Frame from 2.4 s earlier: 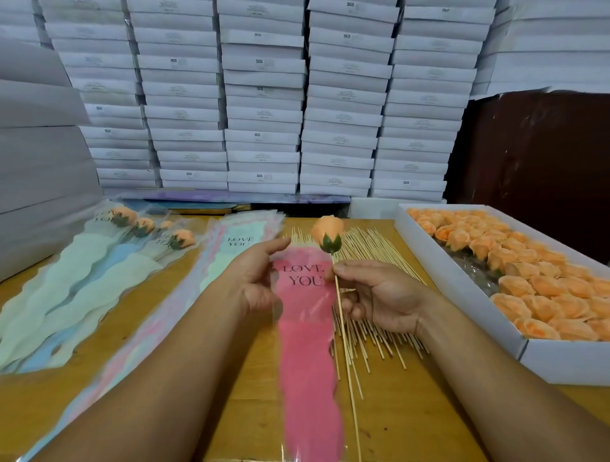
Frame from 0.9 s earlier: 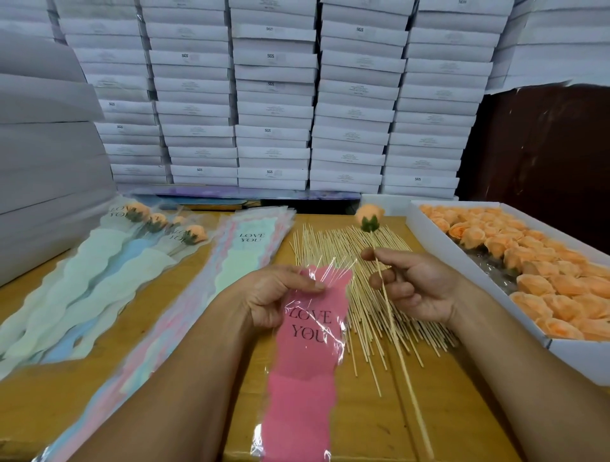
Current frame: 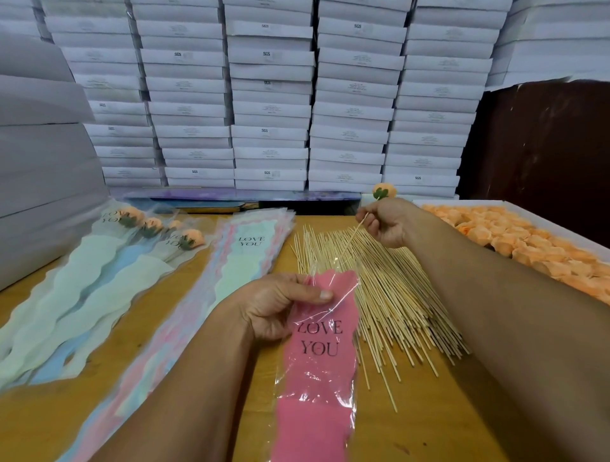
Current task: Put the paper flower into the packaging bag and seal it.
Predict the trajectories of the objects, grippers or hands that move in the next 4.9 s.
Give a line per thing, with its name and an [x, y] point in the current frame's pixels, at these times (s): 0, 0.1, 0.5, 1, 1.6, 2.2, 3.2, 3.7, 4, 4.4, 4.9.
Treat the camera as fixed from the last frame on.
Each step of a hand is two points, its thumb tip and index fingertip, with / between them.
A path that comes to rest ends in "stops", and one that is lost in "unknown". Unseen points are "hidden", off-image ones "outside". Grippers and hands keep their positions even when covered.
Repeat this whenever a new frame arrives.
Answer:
orange paper flower on a bamboo stem: [384, 192] [384, 192] [393, 181] [384, 165] [374, 168] [378, 155] [383, 155] [377, 158] [381, 157] [379, 156] [379, 149]
left hand: [332, 306]/[340, 304] [331, 304]/[339, 302] [334, 306]/[338, 305] [337, 310]/[341, 311] [333, 303]/[340, 304] [333, 302]/[339, 303] [335, 301]/[342, 298] [328, 292]/[333, 291] [329, 297]/[335, 296] [331, 298]/[339, 297] [332, 299]/[341, 300]
right hand: [361, 214]/[356, 216] [361, 215]/[358, 217] [368, 209]/[364, 210] [367, 199]/[359, 198] [360, 204]/[351, 204] [360, 195]/[352, 195] [365, 193]/[357, 192] [361, 195]/[353, 196] [363, 195]/[355, 194] [363, 194]/[354, 193] [355, 191]/[349, 189]

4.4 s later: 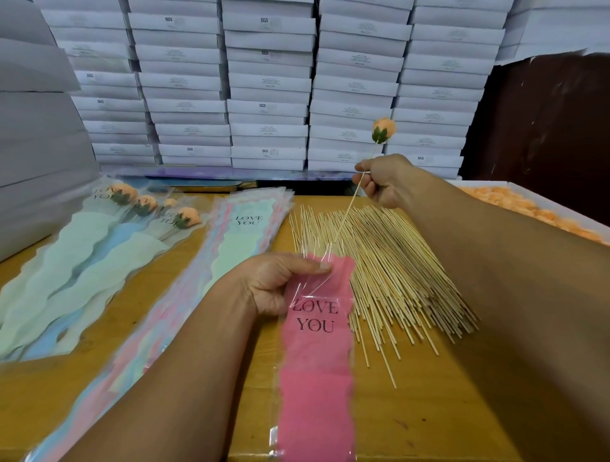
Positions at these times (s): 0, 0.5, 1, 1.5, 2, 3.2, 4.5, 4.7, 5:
pink LOVE YOU packaging sleeve: [315, 368] [314, 369] [316, 368] [316, 360] [303, 355] [303, 365] [303, 351] [298, 355] [291, 358]
orange paper flower on a bamboo stem: [383, 131] [383, 124] [353, 138] [305, 165] [316, 185] [359, 201] [333, 228] [328, 248] [325, 266]
left hand: [331, 276]/[338, 275] [331, 278]/[340, 278] [330, 274]/[338, 274] [324, 255]/[335, 252] [325, 254]/[334, 250] [333, 251]/[337, 261] [302, 227]/[313, 236] [307, 232]/[316, 244] [306, 229]/[321, 237]
right hand: [365, 171]/[356, 171] [357, 168]/[350, 166] [334, 187]/[328, 188] [307, 219]/[297, 231] [326, 198]/[315, 217] [357, 197]/[352, 208] [337, 204]/[334, 216] [327, 203]/[325, 230] [322, 226]/[320, 246]

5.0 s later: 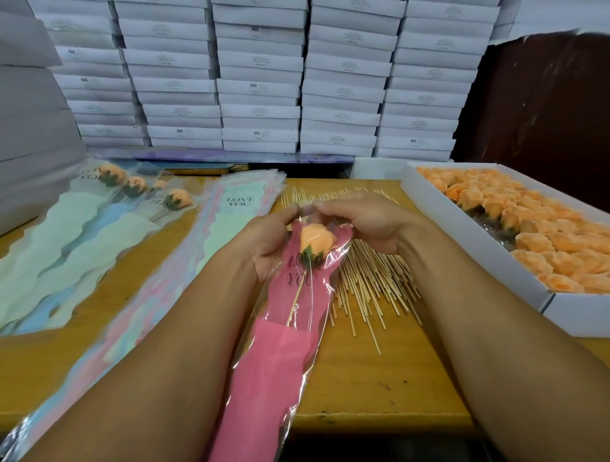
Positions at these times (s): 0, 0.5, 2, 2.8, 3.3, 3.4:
pink LOVE YOU packaging sleeve: [282, 331] [309, 319] [317, 303] [314, 289] [304, 281] [289, 273]
orange paper flower on a bamboo stem: [315, 244] [303, 232] [312, 180] [359, 183] [357, 171] [342, 162]
left hand: [297, 208]/[312, 216] [278, 197]/[296, 201] [263, 179]/[295, 203] [324, 230]/[310, 249] [320, 273]/[317, 265] [304, 267]/[302, 257]
right hand: [312, 203]/[309, 224] [320, 182]/[316, 222] [311, 298]/[308, 312] [321, 259]/[317, 264] [324, 246]/[320, 258] [326, 242]/[316, 256]

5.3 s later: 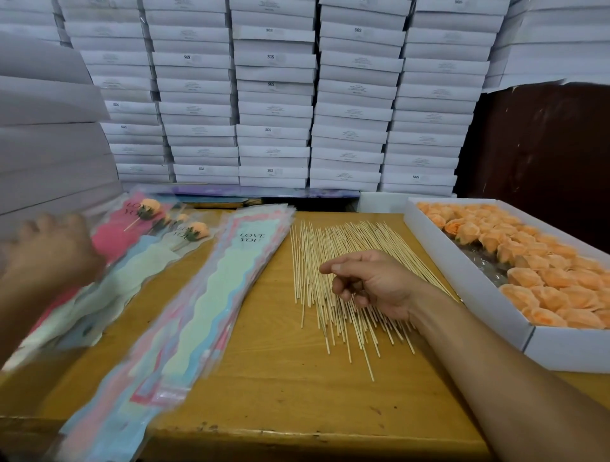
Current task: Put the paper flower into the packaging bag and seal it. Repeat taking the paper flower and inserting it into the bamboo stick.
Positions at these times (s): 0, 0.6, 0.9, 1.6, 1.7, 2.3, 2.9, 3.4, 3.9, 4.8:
pink LOVE YOU packaging sleeve: [100, 248] [134, 231] stops
orange paper flower head: hidden hidden hidden hidden hidden hidden [525, 277] [523, 268] [412, 240] [344, 239]
left hand: [96, 247]/[63, 238] [339, 249]/[327, 246] [346, 256]/[341, 259] [350, 266]/[346, 268] [350, 267]/[347, 269] [357, 269]/[344, 275] [355, 267]/[345, 274] [355, 265]/[346, 271] [389, 260]/[375, 237] [354, 243]/[348, 248]
right hand: [332, 271]/[322, 274] [346, 259]/[339, 268] [359, 259]/[351, 268] [355, 260]/[347, 264] [354, 261]/[349, 262] [462, 234]/[472, 234] [496, 285]/[507, 271] [499, 264]/[516, 272] [403, 226]/[414, 245] [367, 230]/[369, 246]

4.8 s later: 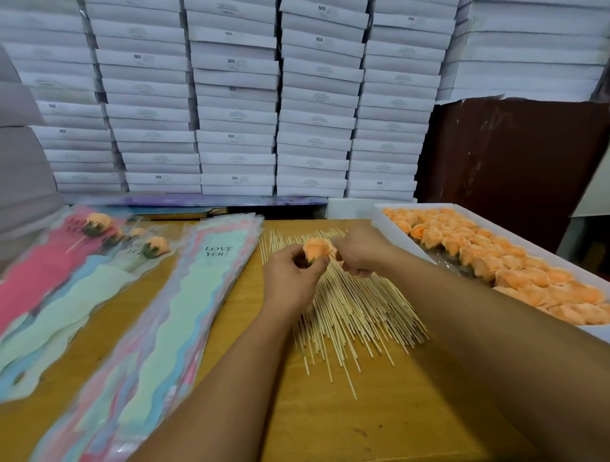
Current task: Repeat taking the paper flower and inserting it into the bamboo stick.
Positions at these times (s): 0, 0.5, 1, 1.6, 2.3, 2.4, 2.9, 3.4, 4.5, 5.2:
orange paper flower head: [317, 251] [297, 246] [299, 246] [285, 242] [289, 235] [290, 234] [292, 235] [293, 235] [296, 237] [300, 243]
bamboo stick: hidden hidden [338, 292] [344, 343] [364, 357] [362, 356] [362, 356] [361, 357] [361, 357] [367, 362]
left hand: [327, 254]/[321, 259] [309, 246]/[308, 255] [311, 246]/[311, 254] [290, 243]/[297, 250] [284, 231]/[301, 238] [287, 232]/[302, 238] [289, 231]/[304, 239] [291, 232]/[305, 240] [297, 235]/[306, 242] [302, 244]/[309, 250]
right hand: [339, 239]/[342, 255] [332, 261]/[333, 259] [333, 269]/[333, 274] [322, 263]/[307, 275] [312, 285]/[298, 303] [312, 283]/[298, 303] [311, 280]/[296, 300] [311, 278]/[297, 300] [314, 277]/[300, 299] [314, 281]/[314, 291]

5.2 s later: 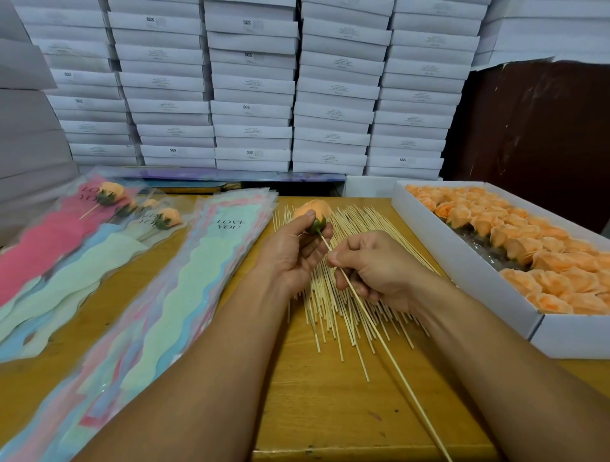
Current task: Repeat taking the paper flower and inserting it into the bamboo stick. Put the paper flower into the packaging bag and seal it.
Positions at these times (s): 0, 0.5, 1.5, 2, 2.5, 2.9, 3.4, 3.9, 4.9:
orange paper flower head: [315, 215] [316, 216] [319, 214] [320, 215] [320, 216] [325, 207] [358, 191] [314, 204] [336, 182]
bamboo stick: [383, 343] [368, 343] [376, 339] [373, 337] [374, 338] [371, 340] [357, 333] [372, 337] [364, 252]
pale green LOVE YOU packaging sleeve: [190, 290] [190, 290] [190, 290] [190, 290] [223, 234] [248, 312] [308, 346] [328, 344] [312, 354]
left hand: [317, 216]/[324, 223] [318, 218]/[325, 226] [287, 215]/[281, 205] [263, 226]/[240, 214] [267, 228]/[234, 218] [313, 227]/[276, 206] [385, 265]/[340, 210] [309, 229]/[310, 242] [311, 256]/[310, 257]
right hand: [328, 256]/[329, 265] [330, 255]/[323, 268] [332, 251]/[326, 262] [333, 252]/[327, 261] [333, 252]/[327, 262] [333, 245]/[326, 254] [350, 225]/[340, 230] [328, 247]/[323, 256] [344, 207]/[332, 212]

